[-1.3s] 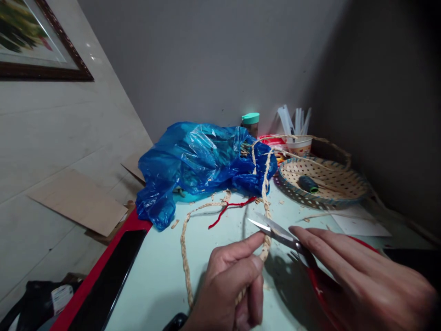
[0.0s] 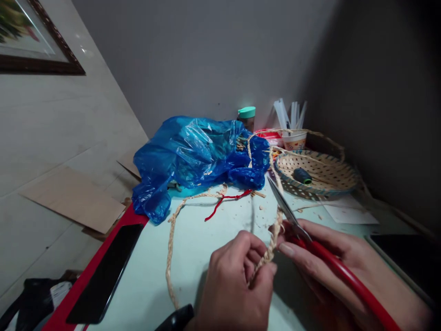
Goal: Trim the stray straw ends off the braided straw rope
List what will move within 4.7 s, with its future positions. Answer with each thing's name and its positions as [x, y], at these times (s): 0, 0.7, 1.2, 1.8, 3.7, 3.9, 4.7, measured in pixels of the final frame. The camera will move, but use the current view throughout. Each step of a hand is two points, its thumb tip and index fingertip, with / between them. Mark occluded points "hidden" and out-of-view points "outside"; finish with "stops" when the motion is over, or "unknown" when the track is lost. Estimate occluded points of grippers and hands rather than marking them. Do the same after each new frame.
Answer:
red-handled scissors: [311, 245] [335, 233] [332, 235] [294, 244] [299, 242] [295, 246] hidden
braided straw rope: [271, 248] [286, 256] [286, 243] [249, 233] [237, 218] [248, 223] [248, 230]
left hand: [269, 265]/[266, 263] [286, 281]/[296, 278] [277, 263]/[285, 243] [255, 235]/[266, 253] [238, 224]/[251, 235] [244, 234]/[258, 250] [251, 235]/[259, 261]
right hand: [278, 256]/[281, 250] [303, 221]/[313, 248] [293, 235]/[300, 236] [304, 252]/[282, 220] [306, 251]/[284, 223] [305, 256]/[280, 224] unknown

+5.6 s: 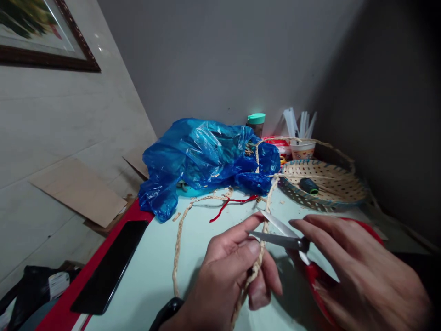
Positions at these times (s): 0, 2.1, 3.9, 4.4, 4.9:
red-handled scissors: [308, 250] [332, 249] hidden [305, 245] [308, 245]
braided straw rope: [261, 250] [289, 250] [256, 239] [242, 231] [241, 231]
left hand: [261, 236]/[263, 216] [284, 264]/[303, 286] [257, 236]/[263, 237] [248, 224]/[252, 221] [243, 221]/[251, 219]
right hand: [316, 260]/[294, 227] [301, 248]/[297, 253] unknown

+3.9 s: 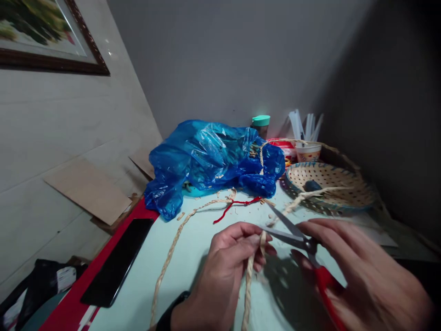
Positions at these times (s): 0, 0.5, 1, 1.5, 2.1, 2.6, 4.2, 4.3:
red-handled scissors: hidden [310, 247] [313, 248] [306, 253] [304, 253] [339, 245] [356, 253] [355, 252]
braided straw rope: [260, 239] [247, 231] [245, 231] [266, 244] [265, 245] [289, 246] [303, 265] [302, 264]
left hand: [261, 237]/[268, 237] [252, 223]/[257, 221] [248, 221]/[256, 219] [267, 244]/[280, 249] [269, 245]/[275, 247] [280, 249]/[288, 267] [299, 279]/[308, 287] [296, 275]/[307, 286]

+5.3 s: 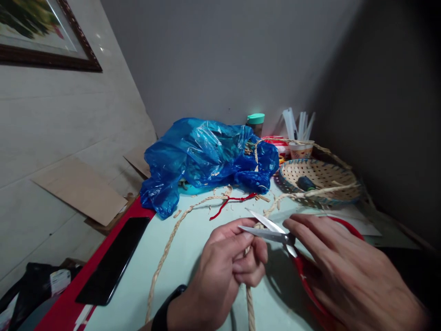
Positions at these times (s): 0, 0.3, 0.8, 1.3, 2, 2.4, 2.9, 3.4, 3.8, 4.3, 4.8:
red-handled scissors: [295, 245] [297, 246] [300, 248] [300, 245] [325, 237] [323, 247] [297, 242] [299, 246] [310, 243] [309, 251] [301, 243]
braided straw rope: [250, 243] [254, 241] [258, 241] [261, 237] [279, 247] [279, 245] [254, 230] [262, 237] [262, 233] stops
left hand: [256, 234]/[263, 232] [257, 234]/[264, 230] [259, 237]/[268, 237] [261, 237]/[267, 253] [280, 259]/[278, 258] [284, 250]/[281, 255] [260, 231]/[266, 238] [269, 241]/[279, 244] [263, 240]/[259, 235] [244, 228]/[251, 241] [257, 232]/[266, 238]
right hand: [309, 250]/[283, 228] [311, 250]/[286, 226] [310, 253]/[287, 226] [319, 246]/[294, 228] [298, 224]/[293, 220] [294, 239]/[287, 228] [306, 247]/[286, 225] [316, 250]/[293, 240] [306, 237]/[296, 236] [300, 248]/[286, 239] [309, 249]/[291, 225]

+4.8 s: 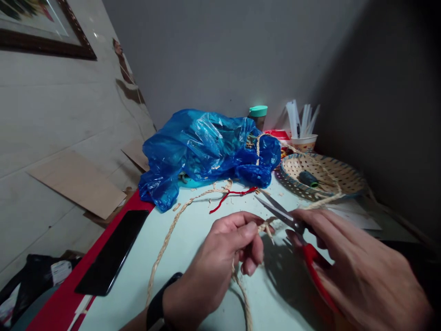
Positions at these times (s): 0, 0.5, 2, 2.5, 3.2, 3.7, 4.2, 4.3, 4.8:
red-handled scissors: [303, 235] [306, 229] [297, 234] [296, 233] [296, 237] [318, 242] [326, 238] [329, 234] [310, 279]
braided straw rope: [263, 226] [240, 212] [239, 207] [238, 207] [263, 234] [273, 231] [274, 241] [279, 245] [264, 254]
left hand: [259, 225]/[268, 231] [241, 204]/[247, 209] [243, 214]/[243, 204] [239, 208]/[242, 199] [267, 230]/[269, 249] [270, 231]/[283, 234] [292, 273]/[270, 257] [300, 282]/[277, 264] [265, 271]/[274, 264]
right hand: [312, 242]/[293, 218] [311, 234]/[302, 214] [303, 242]/[289, 220] [301, 239]/[290, 219] [308, 238]/[292, 222] [292, 234]/[290, 222] [302, 240]/[293, 208] [301, 238]/[287, 206] [285, 273]/[262, 240]

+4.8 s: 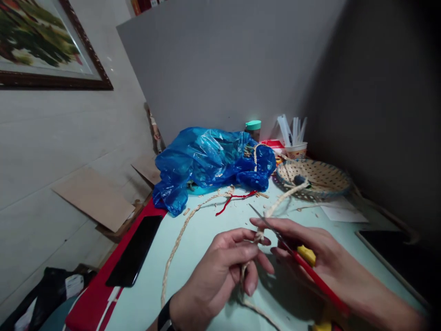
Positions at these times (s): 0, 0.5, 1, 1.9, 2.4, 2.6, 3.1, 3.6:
red-handled scissors: [292, 251] [284, 240] [279, 241] [275, 236] [283, 230] [276, 239] [278, 234] [285, 229]
braided straw rope: [258, 236] [244, 226] [251, 229] [245, 225] [235, 223] [241, 225] [243, 228] [250, 227]
left hand: [259, 247]/[266, 243] [247, 229]/[259, 235] [254, 231]/[267, 244] [249, 226]/[260, 235] [238, 222]/[239, 221] [237, 219]/[242, 230] [248, 229]/[256, 230] [255, 230]/[259, 230]
right hand: [274, 249]/[257, 227] [298, 248]/[272, 225] [294, 247]/[270, 224] [289, 240]/[271, 236] [292, 228]/[275, 221] [284, 240]/[265, 228] [289, 239]/[268, 216] [299, 230]/[280, 209]

